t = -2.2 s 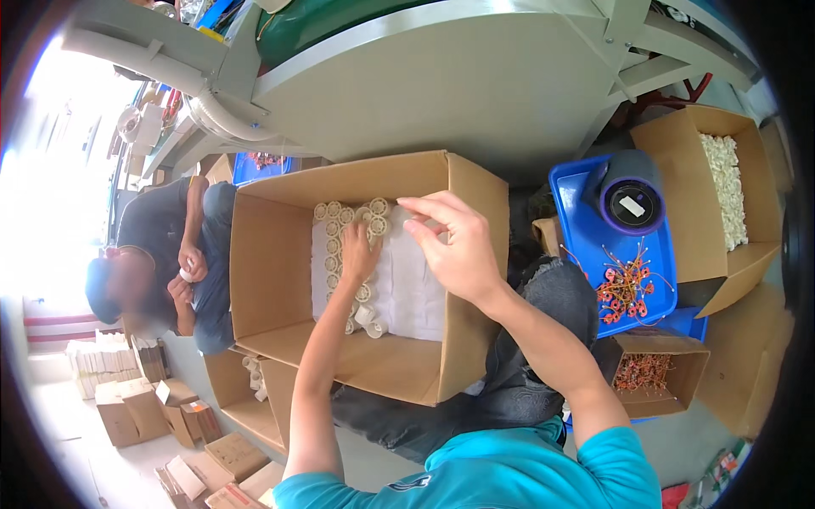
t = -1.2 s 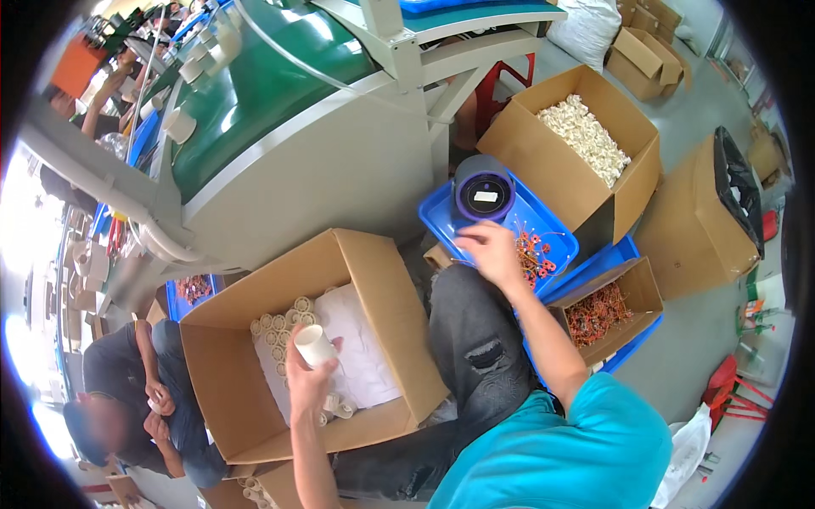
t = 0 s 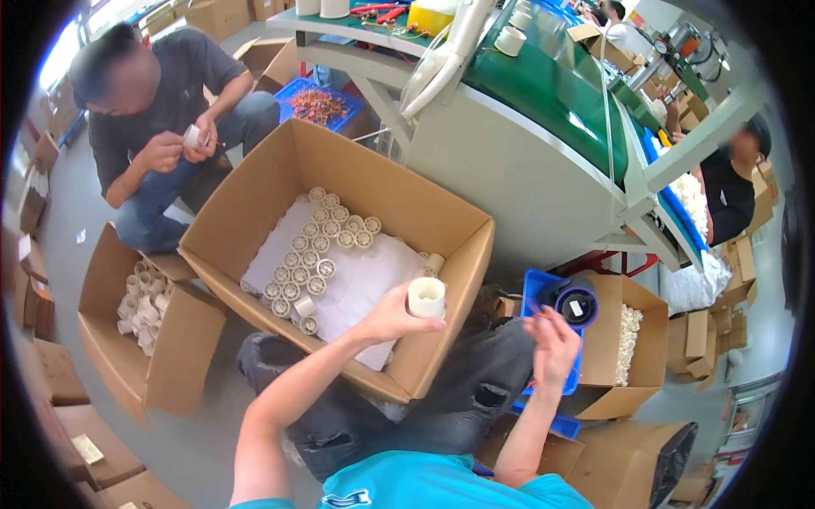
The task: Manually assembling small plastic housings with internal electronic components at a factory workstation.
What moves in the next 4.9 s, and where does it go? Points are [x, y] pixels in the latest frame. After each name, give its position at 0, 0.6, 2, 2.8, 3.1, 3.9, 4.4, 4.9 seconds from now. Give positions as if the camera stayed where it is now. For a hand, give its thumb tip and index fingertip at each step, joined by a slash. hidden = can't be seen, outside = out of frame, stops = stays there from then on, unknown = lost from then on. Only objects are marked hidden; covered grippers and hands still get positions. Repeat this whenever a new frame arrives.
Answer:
white cylindrical plastic housing: [427, 299] [379, 290] [391, 286] [390, 292] [391, 295] [394, 292] [392, 293] [394, 277]
small red wired component: [537, 313] [414, 270] hidden hidden hidden hidden hidden [398, 276]
left hand: [439, 327]/[441, 291] [396, 317]/[395, 288] [386, 289]/[397, 265] [393, 294]/[399, 270] [391, 296]/[398, 274] [396, 300]/[403, 275] [393, 295]/[400, 273] [402, 284]/[406, 255]
right hand: [543, 323]/[544, 307] [422, 271]/[417, 262] [405, 296]/[402, 284] [397, 297]/[395, 290] [394, 298]/[392, 287] [392, 297]/[389, 288] [392, 298]/[389, 287] [412, 282]/[414, 265]

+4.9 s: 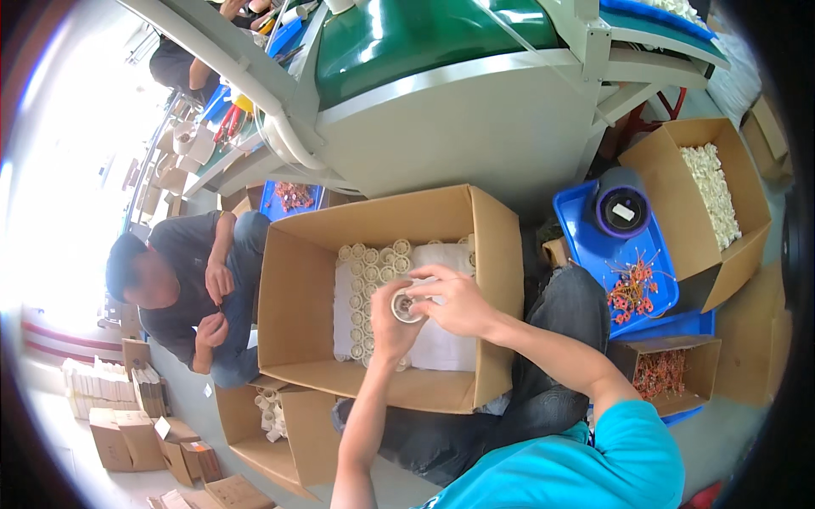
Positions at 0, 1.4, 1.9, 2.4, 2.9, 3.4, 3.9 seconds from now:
white cylindrical plastic housing: [407, 305] [331, 31] stops
white cylindrical plastic housing: hidden [479, 267] [450, 259] [388, 274] [381, 269] [371, 266] [378, 255]
left hand: [423, 304]/[403, 283] [493, 292]/[491, 271] [460, 269]/[438, 256] [397, 277]/[396, 276] [380, 271]/[381, 267] [366, 266]/[372, 260] [360, 264]/[374, 256]
right hand: [418, 306]/[411, 290] [456, 251]/[450, 236] [504, 217]/[497, 199] [558, 319]/[553, 309] [540, 301]/[541, 278] [555, 322]/[554, 297] [560, 296]/[548, 291]

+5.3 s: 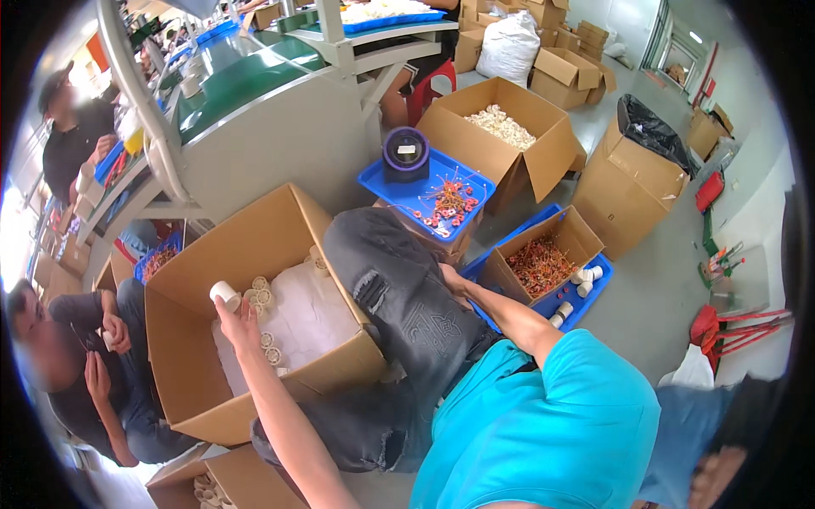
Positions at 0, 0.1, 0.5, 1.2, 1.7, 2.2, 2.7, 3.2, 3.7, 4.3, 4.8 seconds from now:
white cylindrical plastic housing: [225, 296] [224, 297] [224, 305] [236, 299] [248, 308] [298, 315] [306, 308] [371, 290] [325, 319] [304, 320] [307, 321]
small red wired component: hidden hidden hidden hidden [478, 192] [476, 173] [467, 137] [424, 177] [347, 253] [329, 269] [323, 277]
left hand: [213, 303]/[227, 300] [215, 300]/[225, 296] [217, 307]/[230, 306] [235, 303]/[237, 295] [243, 307]/[243, 302] [293, 310]/[292, 308] [306, 301]/[300, 299] [390, 298]/[364, 274] [352, 307]/[314, 297] [317, 302]/[279, 303] [321, 303]/[283, 305]
right hand: [426, 265]/[414, 268] [431, 262]/[419, 266] [436, 264]/[426, 270] [447, 295]/[446, 300] [480, 191]/[480, 188] [476, 178]/[470, 164] [476, 137]/[474, 129] [383, 257]/[370, 251] [359, 251]/[348, 239] [340, 273]/[326, 255] [333, 273]/[327, 260]

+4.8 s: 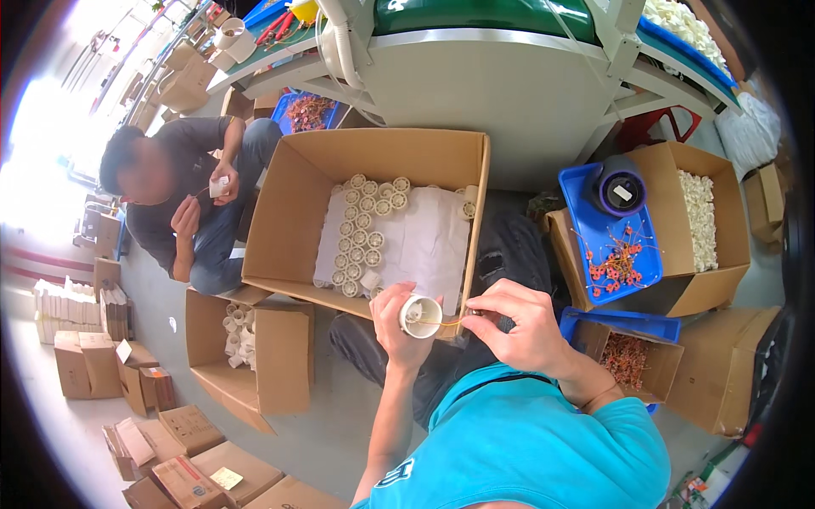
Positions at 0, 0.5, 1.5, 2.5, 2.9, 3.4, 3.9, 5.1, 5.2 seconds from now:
white cylindrical plastic housing: [420, 317] [444, 305] [453, 303] outside hidden hidden hidden outside outside
green and clear candy bag: hidden hidden hidden hidden hidden hidden hidden [544, 218] [546, 246]
left hand: [444, 301]/[409, 294] [453, 300]/[437, 284] [464, 299]/[447, 279] outside outside [543, 205]/[541, 201] [534, 221]/[532, 213] [521, 233]/[521, 227] [523, 265]/[521, 261]
right hand: [469, 322]/[473, 306] [444, 318]/[441, 307] [456, 307]/[448, 298] [520, 332]/[530, 306] [522, 353]/[541, 314] [522, 353]/[543, 317] [528, 349]/[543, 313] [541, 272]/[551, 251] [548, 270]/[544, 252]

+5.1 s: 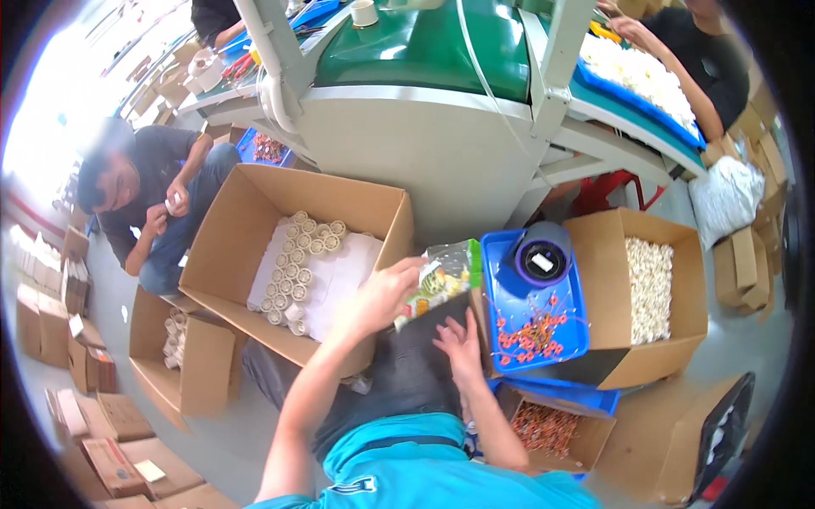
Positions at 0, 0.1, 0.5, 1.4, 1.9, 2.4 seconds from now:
green and clear candy bag: [439, 280] [444, 308] [387, 359] [371, 383] stops
yellow wrapped candy: hidden hidden hidden hidden [353, 384] [332, 376]
left hand: [413, 291]/[413, 286] [407, 323]/[406, 319] [360, 361]/[369, 349] [355, 387]/[355, 372] [344, 383]/[344, 379] [322, 371]/[322, 375]
right hand: [444, 332]/[463, 312] [449, 331]/[451, 313] [398, 365]/[394, 345] [380, 387]/[376, 369] stops

